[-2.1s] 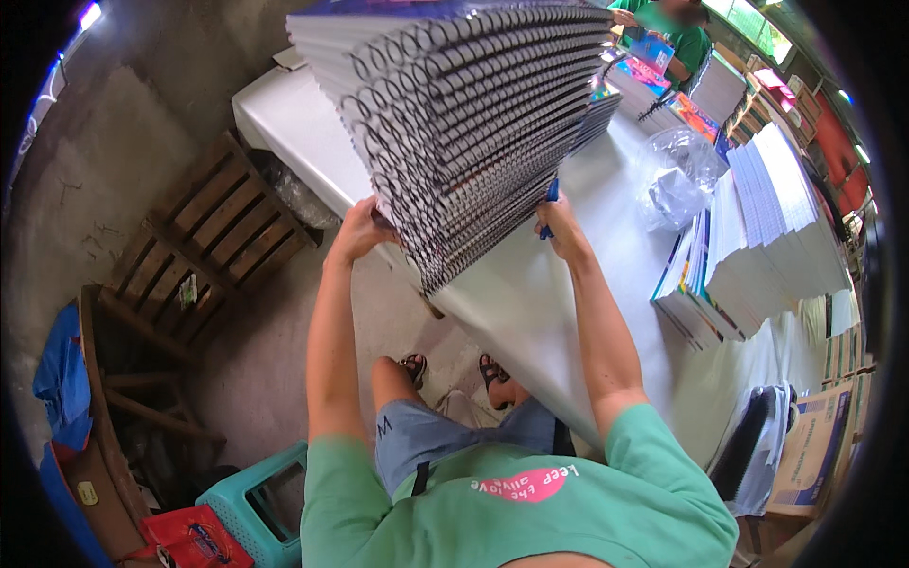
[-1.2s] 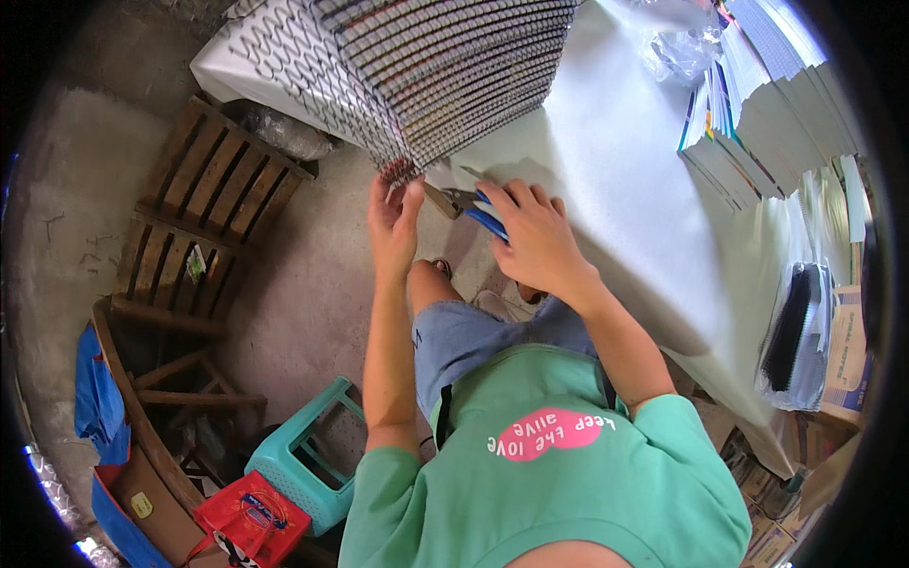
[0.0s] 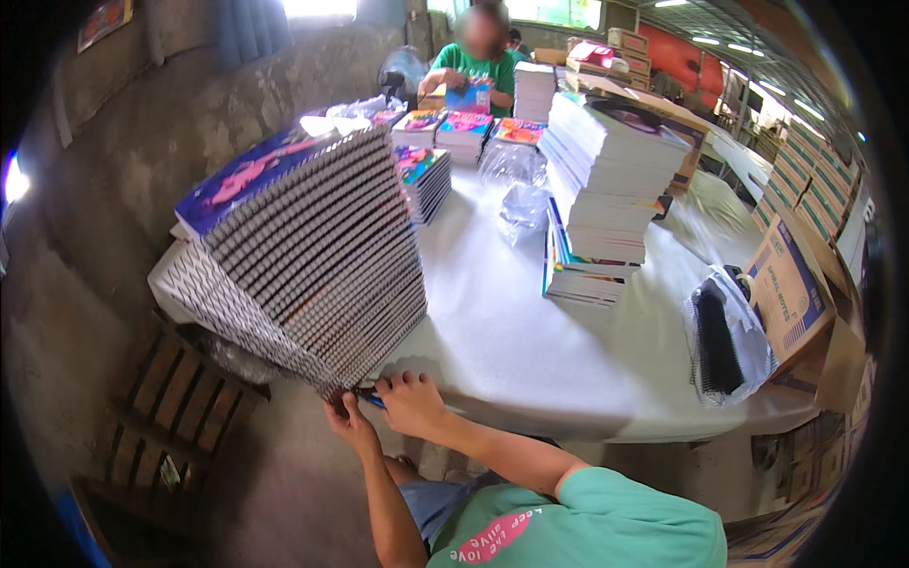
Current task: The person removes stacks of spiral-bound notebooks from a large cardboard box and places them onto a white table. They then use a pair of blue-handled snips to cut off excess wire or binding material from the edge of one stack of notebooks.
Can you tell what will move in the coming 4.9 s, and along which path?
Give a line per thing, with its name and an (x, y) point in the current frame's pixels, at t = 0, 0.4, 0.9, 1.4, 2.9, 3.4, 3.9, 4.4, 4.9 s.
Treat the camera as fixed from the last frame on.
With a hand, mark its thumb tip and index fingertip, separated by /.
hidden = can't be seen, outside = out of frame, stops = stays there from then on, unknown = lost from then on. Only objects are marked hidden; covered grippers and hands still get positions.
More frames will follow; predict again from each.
bunch of black spiral wire offcuts: hidden hidden hidden hidden hidden (343, 421) (328, 399) (328, 401) (339, 416)
left hand: (345, 392)/(343, 389) (339, 393)/(338, 393) (331, 396)/(331, 393) (337, 395)/(336, 394) (340, 397)/(338, 391) (322, 421)/(330, 403) (331, 389)/(333, 391) (331, 394)/(332, 392) (318, 408)/(325, 400)

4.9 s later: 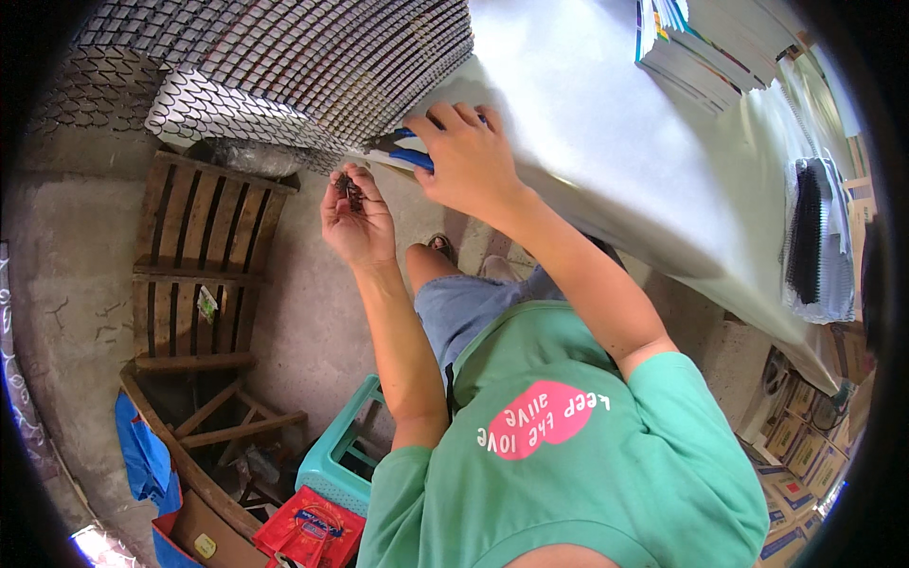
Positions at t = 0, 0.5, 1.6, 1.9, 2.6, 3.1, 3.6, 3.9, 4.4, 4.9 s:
blue-handled snips: (403, 146) (394, 145) (388, 153) (394, 144) (384, 145) (387, 147) (379, 142) (384, 145) (377, 139) (397, 132)
bunch of black spiral wire offcuts: (351, 193) (325, 170) (325, 179) (325, 179) (326, 179) (327, 188) (334, 192) (327, 178) (330, 187) (331, 185)
left hand: (322, 187)/(332, 175) (324, 161)/(321, 160) (325, 160)/(327, 160) (331, 158)/(331, 158) (331, 161)/(329, 159) (306, 181)/(318, 174) (305, 169)/(314, 153) (310, 157)/(314, 148) (312, 160)/(316, 154) (295, 174)/(310, 153)
right hand: (425, 160)/(411, 127) (417, 160)/(405, 123) (410, 171)/(401, 142) (416, 158)/(407, 124) (405, 158)/(402, 128) (412, 164)/(399, 132) (403, 157)/(391, 118) (410, 162)/(399, 137) (401, 157)/(387, 116) (414, 148)/(399, 105)

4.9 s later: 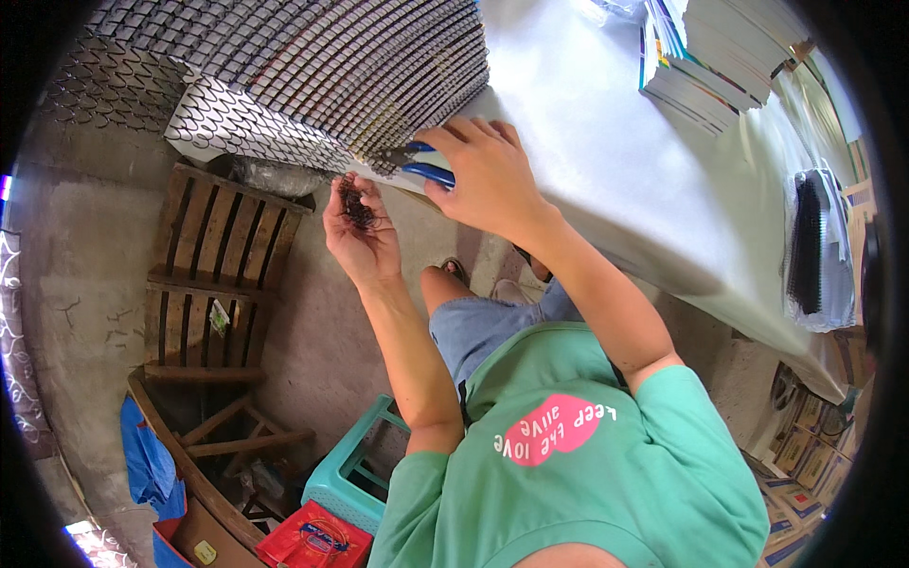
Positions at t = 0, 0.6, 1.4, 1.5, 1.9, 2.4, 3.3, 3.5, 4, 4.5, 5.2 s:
blue-handled snips: (419, 160) (395, 163) (388, 157) (389, 154) (392, 148) (388, 151) (388, 148) (387, 133) (377, 143) (370, 134) (366, 132)
bunch of black spiral wire offcuts: (355, 207) (346, 197) (341, 190) (338, 184) (335, 192) (332, 188) (310, 192) (316, 189) (314, 184) (309, 186) (302, 187)
left hand: (322, 196)/(336, 177) (329, 172)/(334, 166) (329, 167)/(336, 158) (331, 160)/(336, 153) (325, 168)/(325, 153) (326, 160)/(324, 152) (308, 157)/(305, 153) (314, 157)/(313, 150) (308, 155)/(310, 149) (305, 158)/(304, 143) (301, 156)/(295, 142)
right hand: (435, 176)/(422, 135) (417, 183)/(411, 152) (409, 178)/(403, 146) (413, 181)/(407, 150) (408, 164)/(400, 123) (405, 173)/(401, 140) (410, 169)/(402, 135) (400, 154)/(395, 113) (406, 163)/(391, 127) (386, 156)/(380, 117) (384, 152)/(377, 108)

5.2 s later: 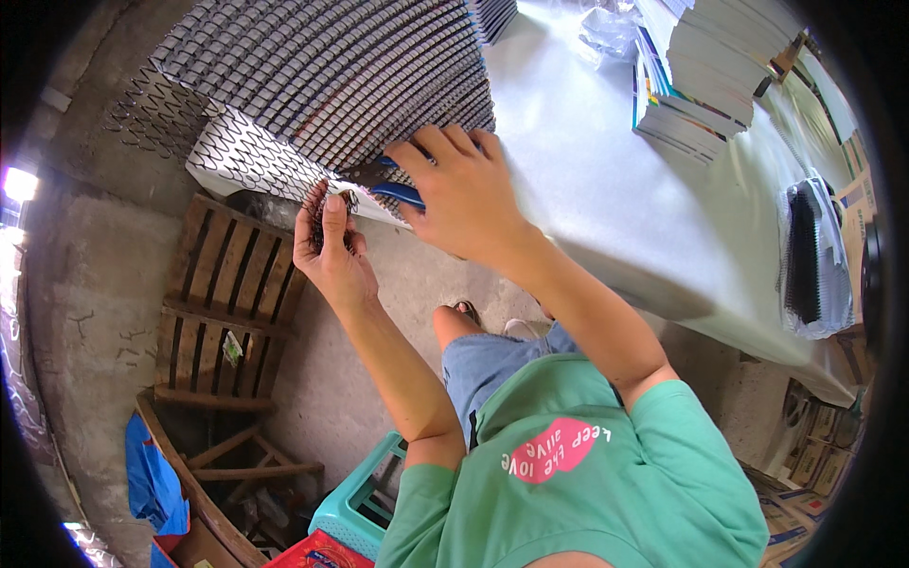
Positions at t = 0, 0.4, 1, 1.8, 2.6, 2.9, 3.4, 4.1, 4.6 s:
blue-handled snips: (388, 179) (388, 185) (381, 180) (374, 173) (373, 161) (374, 166) (375, 162) (363, 162) (365, 141)
bunch of black spiral wire offcuts: (330, 226) (326, 221) (319, 218) (312, 210) (308, 209) stops
left hand: (330, 197)/(323, 184) (321, 194)/(315, 185) (314, 190)/(313, 182) (306, 186)/(304, 179) (302, 187)/(299, 175) (302, 181)/(299, 171) (291, 178)/(278, 166) (286, 184)/(289, 175) (283, 182)/(281, 170)
right hand: (404, 197)/(398, 158) (411, 210)/(398, 170) (399, 204)/(391, 164) (399, 198)/(386, 156) (399, 184)/(383, 135) (395, 188)/(380, 146) (400, 173)/(387, 140) (378, 185)/(372, 145) (389, 165)/(379, 118)

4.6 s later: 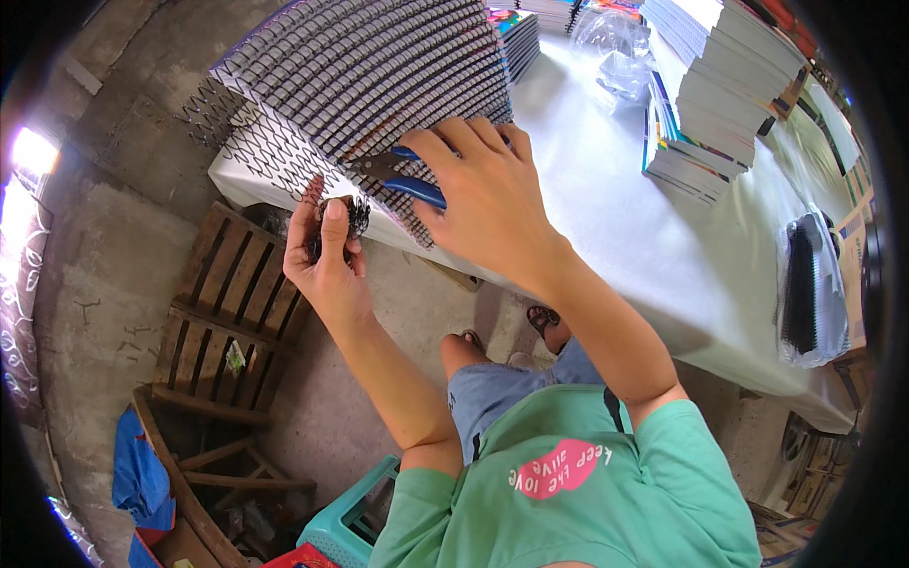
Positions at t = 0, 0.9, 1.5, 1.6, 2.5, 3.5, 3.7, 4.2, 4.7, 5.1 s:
blue-handled snips: (402, 172) (390, 171) (385, 175) (387, 176) (390, 160) (391, 149) (382, 149) (380, 152) (385, 156) (372, 141)
bunch of black spiral wire offcuts: (339, 224) (326, 220) (329, 229) (323, 238) (315, 224) (313, 205) (325, 216) (324, 200) (315, 193) (322, 202)
left hand: (324, 202)/(320, 190) (324, 188)/(300, 181) (329, 197)/(305, 190) (314, 206)/(296, 198) (285, 212)/(280, 170) (285, 197)/(294, 172) (289, 203)/(288, 168) (287, 185)/(289, 159) (282, 179)/(289, 159) (288, 179)/(283, 150)
right hand: (421, 196)/(417, 152) (413, 194)/(397, 139) (411, 195)/(398, 153) (415, 199)/(401, 156) (418, 182)/(400, 130) (410, 178)/(399, 122) (409, 177)/(390, 120) (409, 181)/(393, 127) (409, 180)/(394, 134) (403, 165)/(381, 112)

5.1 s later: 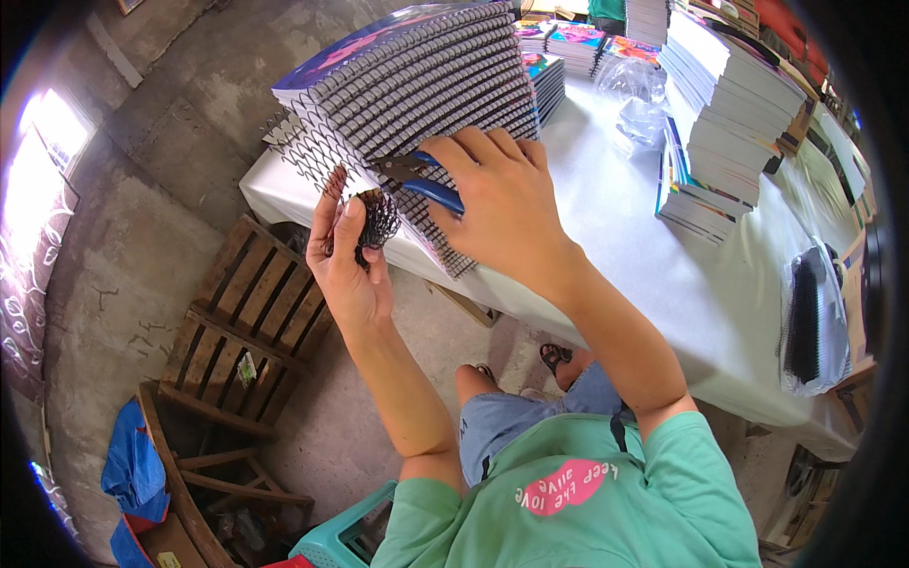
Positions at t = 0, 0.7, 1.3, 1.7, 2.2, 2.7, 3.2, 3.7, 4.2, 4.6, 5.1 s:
blue-handled snips: (422, 175) (429, 171) (413, 164) (417, 166) (799, 341) (705, 343) (713, 357) (720, 351) (713, 314) (468, 162) (426, 160)
bunch of black spiral wire offcuts: (372, 223) (356, 212) (363, 211) (322, 237) (648, 298) (600, 143) (611, 86) hidden hidden hidden hidden
left hand: (345, 199)/(340, 172) (325, 198)/(335, 182) (335, 189)/(335, 168) (292, 230)/(295, 200) (642, 272)/(650, 265) (597, 128)/(597, 126) (622, 71)/(623, 75) (618, 90)/(623, 90) (548, 253)/(536, 221) (332, 133)/(328, 131) (330, 140)/(334, 141)
right hand: (447, 198)/(433, 149) (454, 196)/(440, 152) (441, 187)/(428, 142) (438, 198)/(433, 152) (787, 338)/(806, 327) (703, 360)/(719, 330) (709, 370)/(722, 343) (714, 368)/(728, 336) (701, 327)/(708, 294) (488, 198)/(472, 136) (436, 186)/(430, 139)

